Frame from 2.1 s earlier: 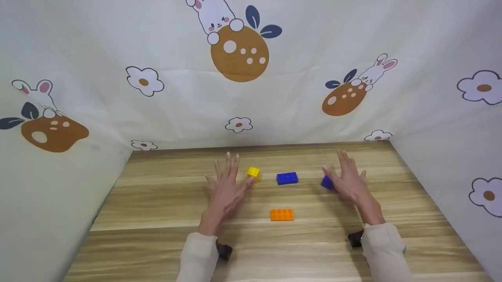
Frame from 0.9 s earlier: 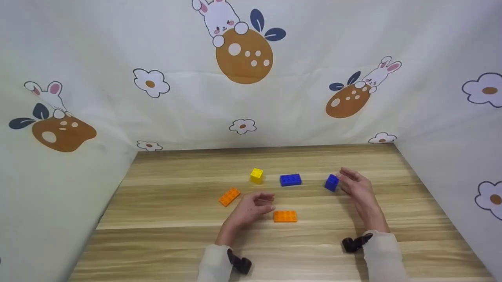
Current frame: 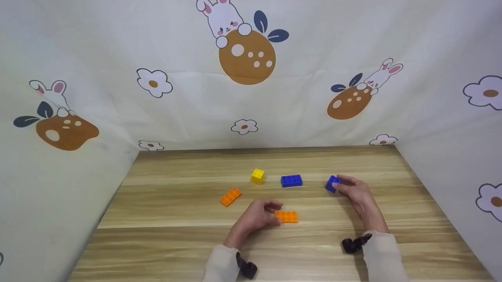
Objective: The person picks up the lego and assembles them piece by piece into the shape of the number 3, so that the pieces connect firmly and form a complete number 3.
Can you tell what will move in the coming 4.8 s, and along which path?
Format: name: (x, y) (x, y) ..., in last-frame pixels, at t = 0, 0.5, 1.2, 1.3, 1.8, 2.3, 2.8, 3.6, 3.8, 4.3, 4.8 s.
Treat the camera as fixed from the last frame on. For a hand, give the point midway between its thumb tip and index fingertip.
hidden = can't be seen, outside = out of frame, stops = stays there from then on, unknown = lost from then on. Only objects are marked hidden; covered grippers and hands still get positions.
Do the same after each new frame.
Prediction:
blue square brick: (333, 184) (330, 184) (317, 177) (315, 177) (307, 183) (299, 191) (295, 199) (293, 207) (293, 209) stops
right hand: (331, 182) (329, 181) (317, 175) (315, 175) (305, 181) (296, 188) (294, 197) (291, 205) (290, 207) (291, 210) (293, 213)

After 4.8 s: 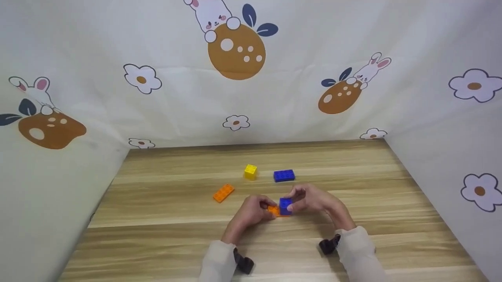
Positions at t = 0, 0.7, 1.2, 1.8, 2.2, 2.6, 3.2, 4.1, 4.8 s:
right hand: (286, 207) (284, 208) (284, 207) (283, 208) (283, 207) (284, 198) (290, 175) (284, 174) (285, 175)

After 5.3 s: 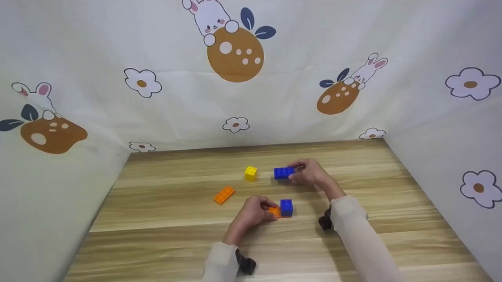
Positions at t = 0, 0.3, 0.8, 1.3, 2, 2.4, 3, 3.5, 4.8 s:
blue rectangular brick: (284, 173) (284, 170) (282, 170) (282, 180) (281, 192) (281, 198) stops
right hand: (285, 175) (286, 172) (284, 173) (284, 182) (284, 195) (283, 201) (282, 204) stops

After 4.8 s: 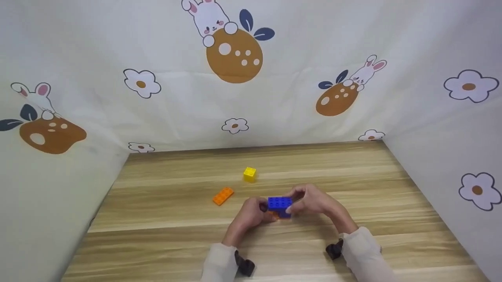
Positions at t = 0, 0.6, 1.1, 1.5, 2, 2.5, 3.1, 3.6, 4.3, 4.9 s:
yellow square brick: (249, 175) (249, 175) (249, 175) (249, 175) (249, 175) (249, 175) (250, 174) (253, 175) (259, 170) (277, 179)
left hand: (272, 217) (272, 216) (260, 210) (247, 194) (244, 174) (246, 171) (248, 175) (248, 177) (255, 172) (273, 180)

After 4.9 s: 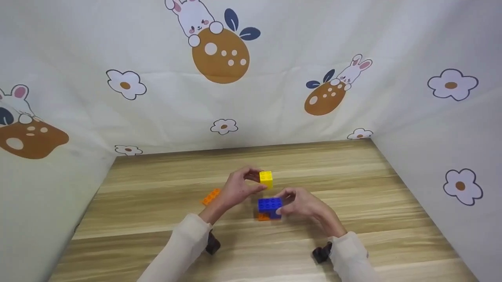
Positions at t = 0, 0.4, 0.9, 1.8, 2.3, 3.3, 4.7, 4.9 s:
yellow square brick: (266, 179) (272, 190) (276, 195) (276, 198) stops
left hand: (263, 181) (269, 190) (272, 196) (272, 200) (274, 202) (271, 199) (207, 195) (209, 198)

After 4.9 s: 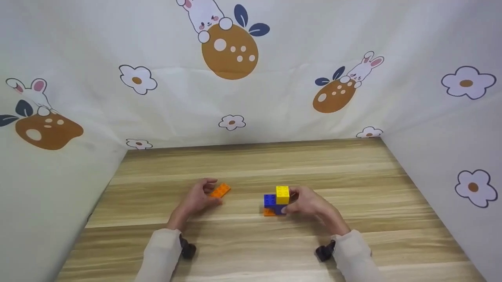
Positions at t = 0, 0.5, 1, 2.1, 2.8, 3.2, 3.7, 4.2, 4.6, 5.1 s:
flat orange rectangular brick: (220, 191) (220, 191) (221, 187) (259, 175) (275, 185) (276, 188) stops
left hand: (216, 193) (216, 197) (217, 192) (255, 180) (270, 190) (272, 191) stops

